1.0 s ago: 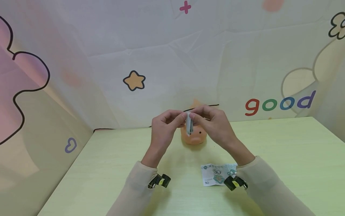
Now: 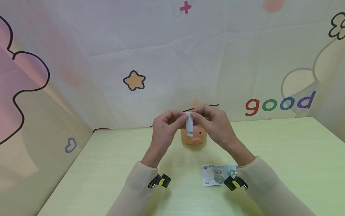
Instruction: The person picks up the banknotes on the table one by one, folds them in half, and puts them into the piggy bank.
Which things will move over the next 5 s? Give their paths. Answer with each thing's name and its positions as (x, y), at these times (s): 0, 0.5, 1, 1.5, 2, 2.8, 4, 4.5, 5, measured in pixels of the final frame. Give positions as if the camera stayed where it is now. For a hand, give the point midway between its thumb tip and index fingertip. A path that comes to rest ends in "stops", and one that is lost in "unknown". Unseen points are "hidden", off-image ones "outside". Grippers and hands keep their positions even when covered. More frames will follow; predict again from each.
green 50 banknote: (189, 125) (190, 124) (192, 122) (191, 122) (192, 122) (193, 120) stops
left hand: (188, 116) (188, 117) (190, 118) (189, 118) (190, 119) (191, 119) (192, 121) stops

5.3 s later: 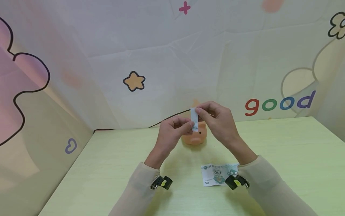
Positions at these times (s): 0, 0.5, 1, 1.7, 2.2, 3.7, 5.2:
green 50 banknote: (195, 119) (195, 119) (197, 119) (197, 117) (198, 117) (198, 114) (198, 107)
right hand: (196, 111) (197, 111) (198, 110) (200, 109) (200, 108) (202, 108) (200, 100)

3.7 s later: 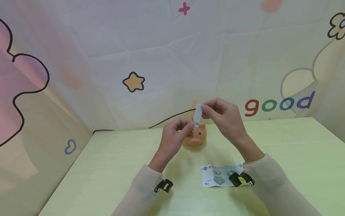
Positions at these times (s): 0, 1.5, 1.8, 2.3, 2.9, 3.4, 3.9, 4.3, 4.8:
green 50 banknote: (198, 115) (197, 107) (195, 111) (195, 113) (194, 113) (193, 115) stops
right hand: (202, 109) (200, 101) (198, 104) (198, 106) (195, 106) (195, 107) (195, 107) (195, 109) (195, 111)

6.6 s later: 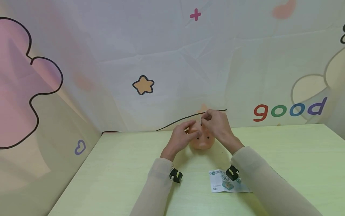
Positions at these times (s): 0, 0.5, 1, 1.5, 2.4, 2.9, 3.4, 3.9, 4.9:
left hand: (198, 124) (198, 125) (198, 124) (198, 124) (198, 125) (198, 125) (198, 125) (201, 117) (211, 138)
right hand: (203, 119) (202, 121) (202, 122) (203, 122) (202, 122) (201, 123) (201, 123) (204, 119) (230, 131)

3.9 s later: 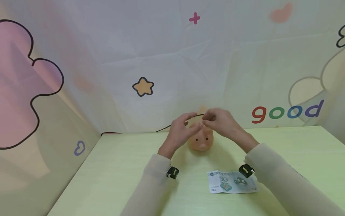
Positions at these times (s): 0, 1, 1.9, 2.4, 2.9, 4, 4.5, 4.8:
green 50 banknote: (232, 182) (232, 182) (232, 182) (232, 182) (234, 182) (234, 181) (231, 176) (227, 163)
left hand: (199, 119) (209, 139) (214, 163) (211, 168) (211, 169) (211, 170) (209, 167) (207, 157)
right hand: (203, 121) (228, 132) (239, 157) (240, 166) (241, 168) (242, 168) (240, 161) (238, 150)

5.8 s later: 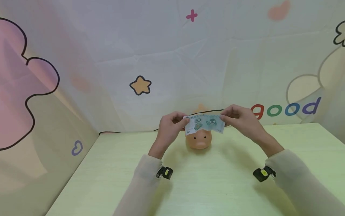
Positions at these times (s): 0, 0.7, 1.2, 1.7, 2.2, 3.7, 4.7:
green 50 banknote: (205, 123) (199, 118) (198, 116) (198, 119) (196, 120) (199, 118) (201, 117)
left hand: (189, 118) (186, 114) (189, 113) (192, 116) (196, 116) (188, 111) (190, 114)
right hand: (219, 117) (213, 112) (210, 110) (204, 113) (199, 115) (206, 112) (209, 110)

